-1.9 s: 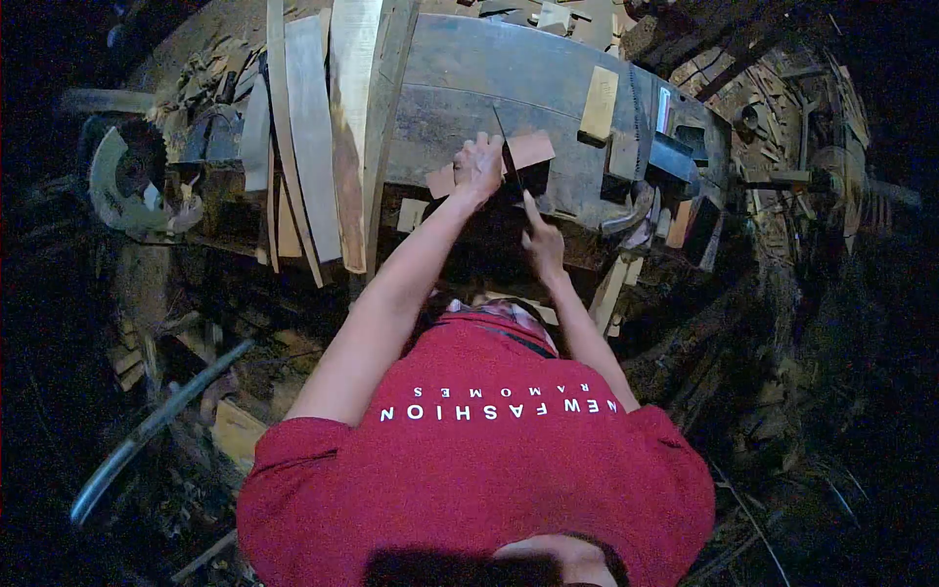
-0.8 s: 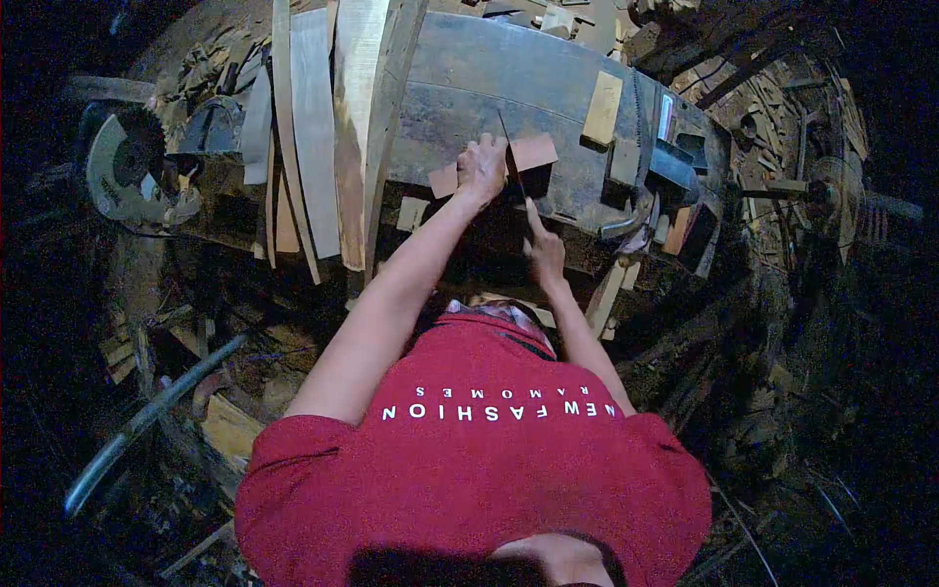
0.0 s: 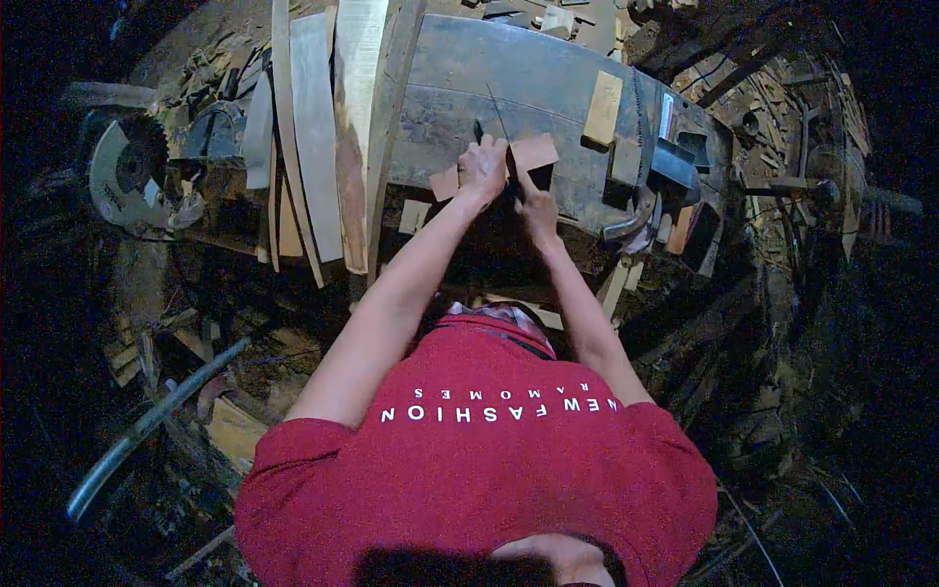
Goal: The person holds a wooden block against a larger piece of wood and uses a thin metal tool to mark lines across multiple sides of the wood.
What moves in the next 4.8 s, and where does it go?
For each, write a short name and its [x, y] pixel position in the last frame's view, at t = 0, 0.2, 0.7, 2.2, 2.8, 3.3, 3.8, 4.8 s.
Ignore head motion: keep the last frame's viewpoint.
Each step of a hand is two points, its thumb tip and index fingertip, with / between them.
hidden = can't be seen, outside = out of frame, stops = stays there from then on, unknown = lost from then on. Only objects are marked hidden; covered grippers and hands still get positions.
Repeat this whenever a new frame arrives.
thin metal blade with handle: [508, 141] [510, 145] [506, 135] [507, 142] [508, 142] [507, 143] [510, 148] [519, 178]
right hand: [520, 204]/[523, 165] [522, 208]/[523, 170] [514, 193]/[519, 158] [520, 197]/[520, 160] [519, 196]/[519, 158] [522, 201]/[519, 160] [522, 204]/[523, 166] [529, 239]/[531, 198]

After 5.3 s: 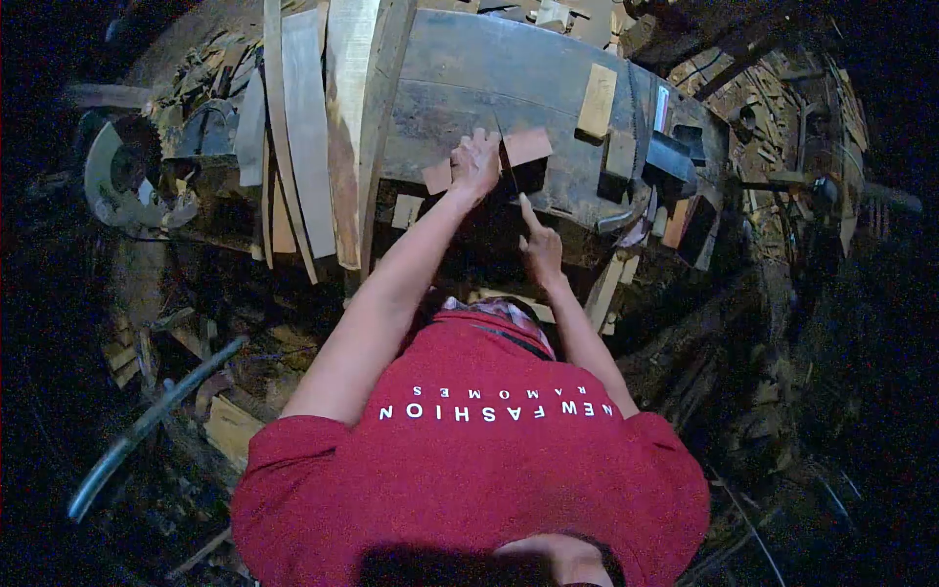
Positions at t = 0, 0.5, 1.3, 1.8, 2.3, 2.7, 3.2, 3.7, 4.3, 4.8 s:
thin metal blade with handle: [512, 172] [515, 178] [499, 131] [501, 136] [555, 223] [576, 230] [576, 237] [588, 234] [597, 227] [543, 177]
left hand: [490, 157]/[491, 145] [489, 158]/[492, 144] [491, 158]/[491, 145] [490, 158]/[490, 144] [490, 164]/[494, 138] [491, 170]/[502, 148] [491, 183]/[514, 169] [517, 188]/[528, 159] [549, 209]/[552, 168] [500, 158]/[499, 139]
right hand: [524, 237]/[526, 195] [525, 240]/[528, 200] [511, 185]/[515, 149] [509, 190]/[513, 152] [552, 293]/[564, 260] [569, 297]/[582, 268] [569, 301]/[582, 274] [577, 295]/[592, 269] [582, 289]/[597, 262] [543, 242]/[553, 207]

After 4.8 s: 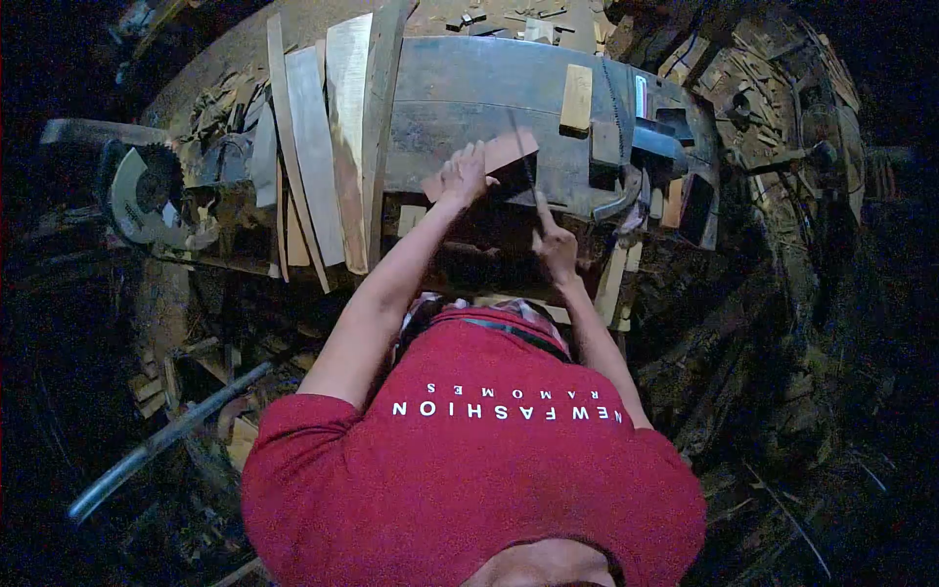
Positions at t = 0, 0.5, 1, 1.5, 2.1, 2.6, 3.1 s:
thin metal blade with handle: [528, 169] [499, 165] [492, 150] [500, 165] [500, 164] [503, 167] [506, 172]
right hand: [538, 232]/[541, 194] [521, 219]/[514, 181] [510, 203]/[508, 167] [517, 220]/[516, 180] [519, 219]/[516, 180] [527, 228]/[521, 186] [522, 227]/[519, 185]

